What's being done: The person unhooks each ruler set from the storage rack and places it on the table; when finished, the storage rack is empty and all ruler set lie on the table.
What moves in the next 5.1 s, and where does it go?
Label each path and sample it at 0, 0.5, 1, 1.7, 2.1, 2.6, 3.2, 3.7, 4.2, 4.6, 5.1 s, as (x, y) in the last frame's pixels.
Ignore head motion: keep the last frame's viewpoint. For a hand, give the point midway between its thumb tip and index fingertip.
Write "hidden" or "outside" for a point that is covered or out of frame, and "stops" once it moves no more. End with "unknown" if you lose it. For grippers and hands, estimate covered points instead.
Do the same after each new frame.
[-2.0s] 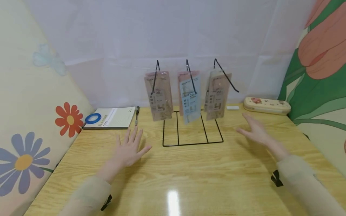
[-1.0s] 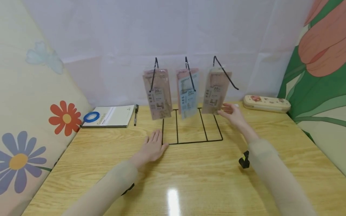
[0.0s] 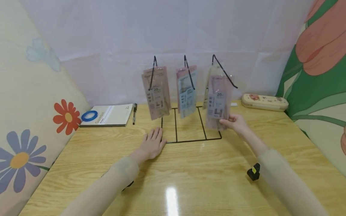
lilac ruler set packet: (219, 102) (233, 122) (257, 124) (237, 123) (233, 123) stops
white ruler set with black cats: hidden (212, 86) (212, 86) (212, 86) (212, 86) (212, 86) (211, 87) (215, 93) (224, 109) (250, 124) (269, 126)
right hand: (208, 118) (224, 141) (248, 142) (234, 134) (232, 121) (212, 99) (203, 100) (205, 107) (216, 126) (245, 142) (263, 136)

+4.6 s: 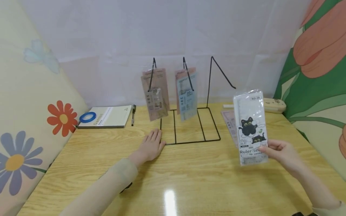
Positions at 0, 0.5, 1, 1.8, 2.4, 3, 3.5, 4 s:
white ruler set with black cats: (251, 127) (268, 128) (266, 129) (263, 131) stops
blue ruler set packet: (188, 97) (188, 97) (188, 97) (188, 97) (188, 98) (189, 104) (194, 118) (205, 133)
right hand: (245, 144) (262, 138) unknown

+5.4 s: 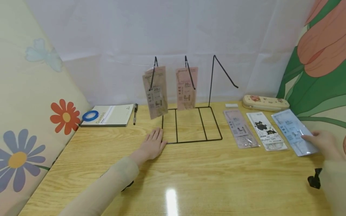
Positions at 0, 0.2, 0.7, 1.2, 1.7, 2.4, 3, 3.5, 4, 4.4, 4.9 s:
grey ruler set packet: (156, 94) (156, 94) (156, 94) (156, 94) (156, 94) (156, 94) (159, 95) (159, 110) (152, 135) (128, 133) (134, 135)
right hand: (294, 136) (291, 129) (236, 121) (208, 129) (205, 131) stops

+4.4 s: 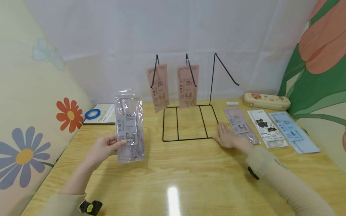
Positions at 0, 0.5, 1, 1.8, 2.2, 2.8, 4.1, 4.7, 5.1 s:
pink ruler set packet: (159, 88) (159, 88) (159, 88) (161, 94) (160, 105) (147, 132) (107, 135) stops
left hand: (118, 139) (118, 130) (143, 100) (152, 106) (150, 118) (135, 147) (92, 134) (150, 101) (166, 97)

